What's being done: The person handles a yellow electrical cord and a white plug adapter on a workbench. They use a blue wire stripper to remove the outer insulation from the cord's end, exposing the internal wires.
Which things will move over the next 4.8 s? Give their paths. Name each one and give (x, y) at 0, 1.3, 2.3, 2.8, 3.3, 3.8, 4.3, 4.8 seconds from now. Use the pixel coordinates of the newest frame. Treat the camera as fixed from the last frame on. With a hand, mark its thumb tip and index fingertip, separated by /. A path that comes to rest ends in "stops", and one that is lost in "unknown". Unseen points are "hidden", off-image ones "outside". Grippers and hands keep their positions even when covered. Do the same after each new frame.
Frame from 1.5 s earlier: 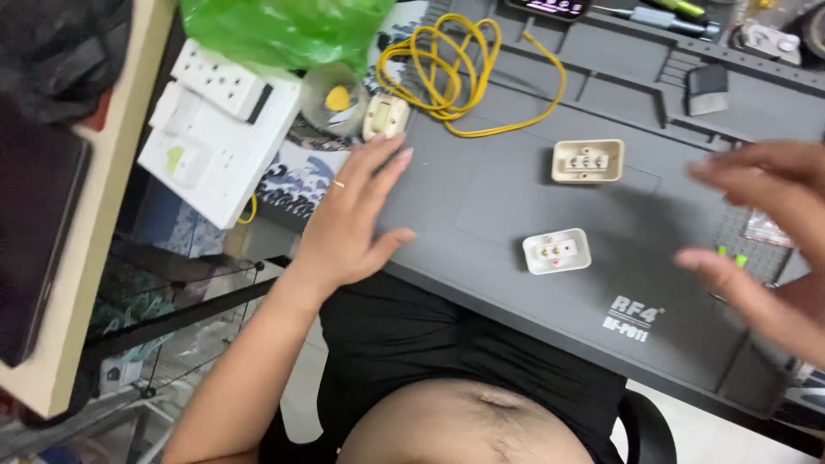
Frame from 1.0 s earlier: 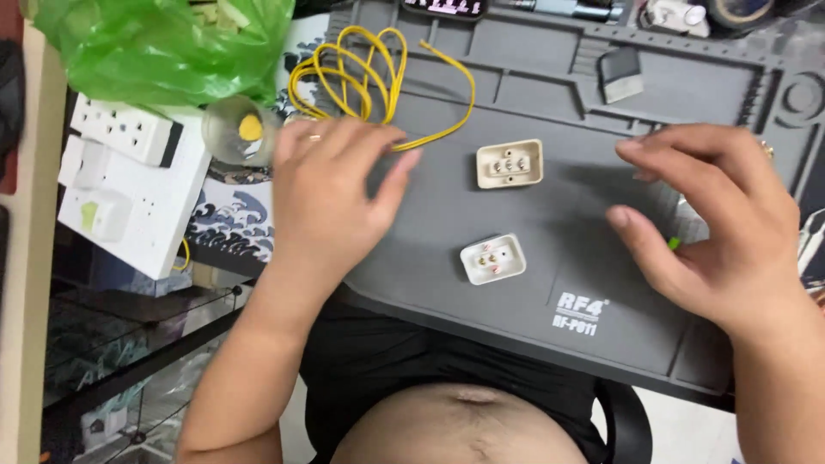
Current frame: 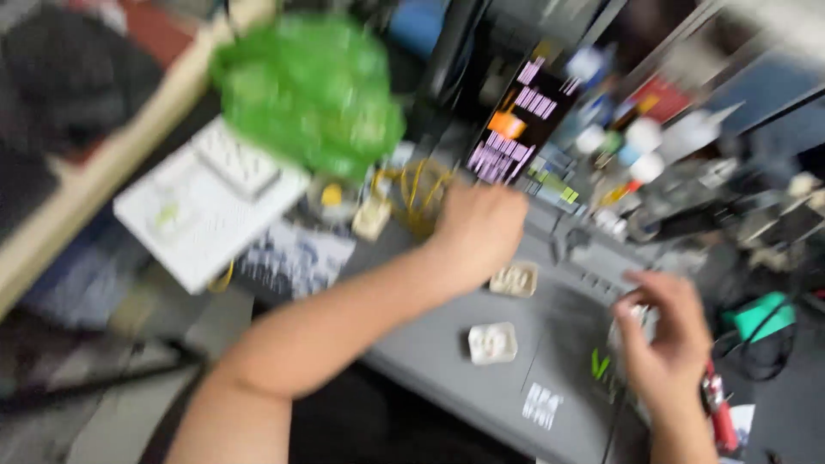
yellow electrical cord: (425, 193) (527, 231) (529, 240) (526, 237) (534, 230) stops
left hand: (505, 217)/(504, 232) (595, 319)/(567, 320) (592, 343)/(557, 333) (593, 315)/(598, 296) (591, 321)/(606, 310) (591, 331)/(607, 321) (597, 329)/(605, 313) (591, 336)/(603, 310)
right hand: (623, 300)/(628, 278) (588, 315)/(570, 304) (589, 320)/(587, 320) (593, 314)/(590, 314) (586, 324)/(588, 324) (592, 336)/(585, 338) (593, 325)/(587, 332) (589, 329)/(593, 329)

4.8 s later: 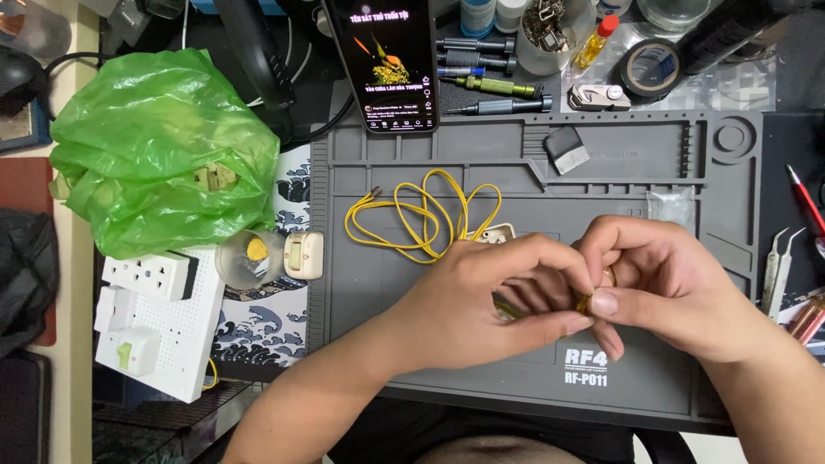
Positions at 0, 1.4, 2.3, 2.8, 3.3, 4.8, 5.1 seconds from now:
yellow electrical cord: (445, 223) (445, 236) (446, 237) (440, 235) (441, 237) (446, 244) (444, 244)
left hand: (584, 325)/(584, 291) (585, 344)/(582, 294) (583, 355)/(577, 309) (591, 306)/(575, 275) (588, 311)/(593, 281) (579, 297)/(568, 330) (574, 292)/(552, 324)
right hand: (586, 303)/(596, 294) (597, 319)/(592, 293) (590, 329)/(579, 309) (592, 275)/(606, 263) (596, 280)/(606, 264) (598, 279)/(609, 267) (593, 286)/(606, 269)

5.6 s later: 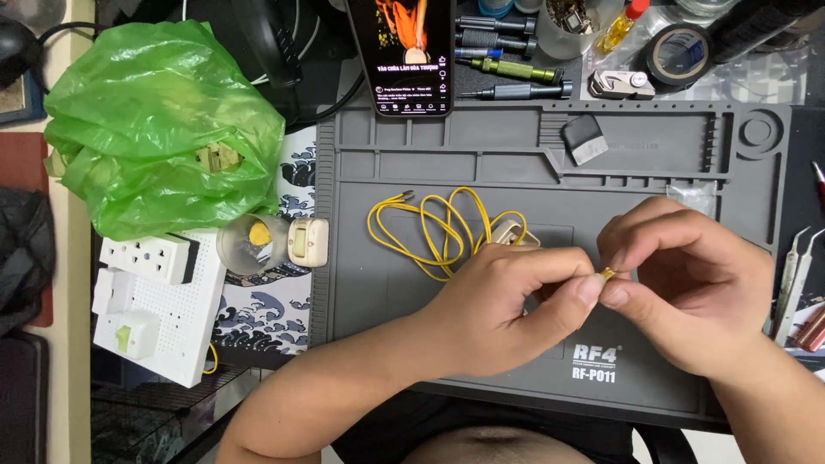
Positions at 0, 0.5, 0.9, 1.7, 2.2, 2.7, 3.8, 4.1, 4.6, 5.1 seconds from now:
left hand: (594, 286)/(565, 315) (591, 285)/(555, 312) (593, 287)/(557, 313) (597, 287)/(544, 310) (596, 283)/(565, 314) (596, 280)/(560, 316) (588, 273)/(563, 320) (591, 273)/(563, 320) (595, 275)/(565, 323) (585, 263)/(567, 309)
right hand: (606, 288)/(621, 265) (601, 286)/(619, 270) (605, 285)/(625, 272) (606, 284)/(621, 273) (604, 298)/(626, 273) (602, 292)/(628, 277) (595, 285)/(626, 281) (596, 277)/(625, 281) (604, 289)/(636, 283) (603, 260)/(631, 257)

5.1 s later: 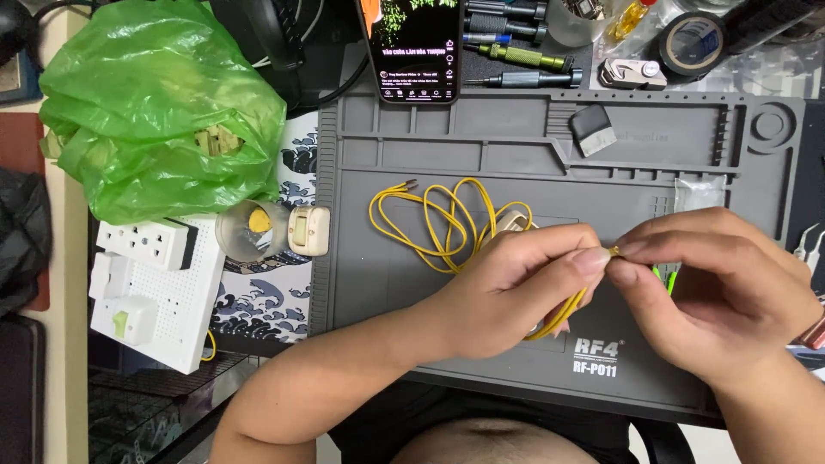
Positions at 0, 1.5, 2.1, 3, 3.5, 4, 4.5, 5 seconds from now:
left hand: (595, 255)/(574, 302) (595, 271)/(570, 317) (588, 267)/(560, 308) (605, 289)/(580, 321) (615, 284)/(577, 319) (613, 314)/(612, 287) (617, 320)/(605, 295) (617, 359)/(606, 307)
right hand: (611, 253)/(639, 251) (615, 277)/(638, 269) (608, 258)/(628, 262) (624, 289)/(643, 281) (619, 290)/(633, 277) (627, 304)/(639, 278) (628, 305)/(637, 284) (624, 313)/(631, 294)

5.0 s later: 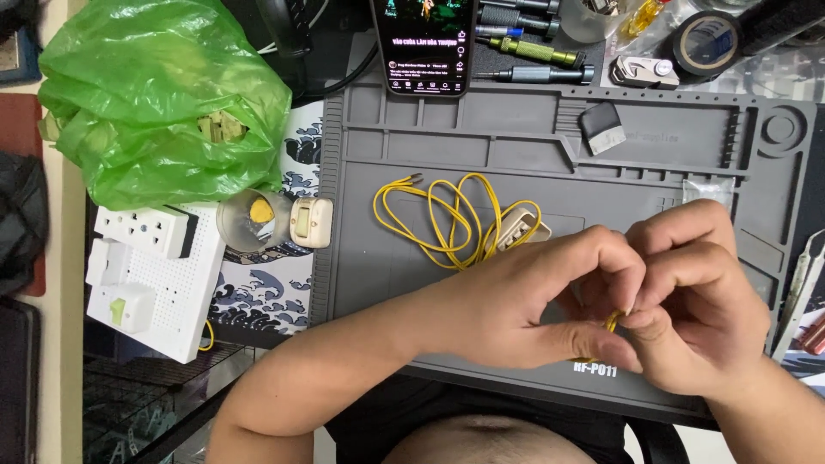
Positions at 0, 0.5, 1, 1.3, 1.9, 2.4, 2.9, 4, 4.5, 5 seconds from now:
yellow electrical cord: (459, 223) (459, 222) (460, 222) (461, 219) (459, 213) (458, 215) (457, 217) (460, 212) (488, 216) (521, 228)
left hand: (628, 359)/(617, 307) (619, 339)/(598, 290) (635, 332)/(587, 293) (634, 316)/(634, 257) (623, 289)/(611, 274) (619, 281)/(618, 270) (620, 282)/(619, 281) (619, 273)/(581, 275) (624, 295)/(574, 293) (615, 312)/(574, 310)
right hand: (632, 313)/(639, 294) (609, 292)/(601, 294) (620, 283)/(569, 252) (640, 274)/(628, 266) (642, 270)/(639, 262) (653, 269)/(665, 240) (644, 279)/(661, 312) (683, 234)/(655, 293) (778, 218)/(788, 248) (808, 198)/(780, 253)

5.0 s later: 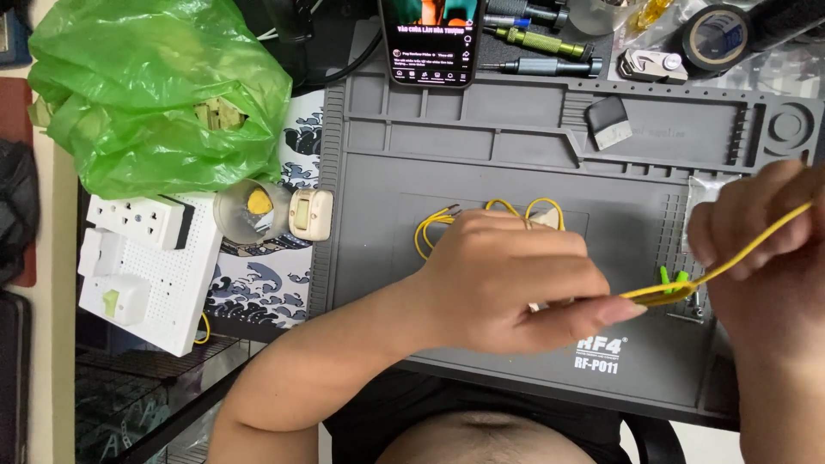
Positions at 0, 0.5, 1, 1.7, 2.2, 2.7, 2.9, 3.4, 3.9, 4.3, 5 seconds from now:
yellow electrical cord: (526, 219) (531, 274) (530, 261) (529, 262) (529, 254) (539, 236) (529, 247) (524, 241) (527, 252) (528, 264) (562, 270)
left hand: (624, 304)/(581, 302) (620, 287)/(596, 290) (600, 255)/(585, 267) (622, 291)/(565, 282) (617, 293)/(612, 296) (599, 252)/(564, 310) (616, 276)/(565, 327) (605, 254)/(587, 301) (615, 274)/(610, 237) (613, 274)/(672, 226) (603, 240)/(623, 223)
right hand: (818, 192)/(787, 247) (778, 233)/(692, 259) outside/(642, 279) (619, 295)/(613, 296) (641, 292)/(643, 274) (663, 288)/(649, 264) (642, 299)/(637, 280) (637, 283)/(614, 290) (645, 285)/(617, 294) (610, 284)/(605, 286) (648, 247)/(639, 237)

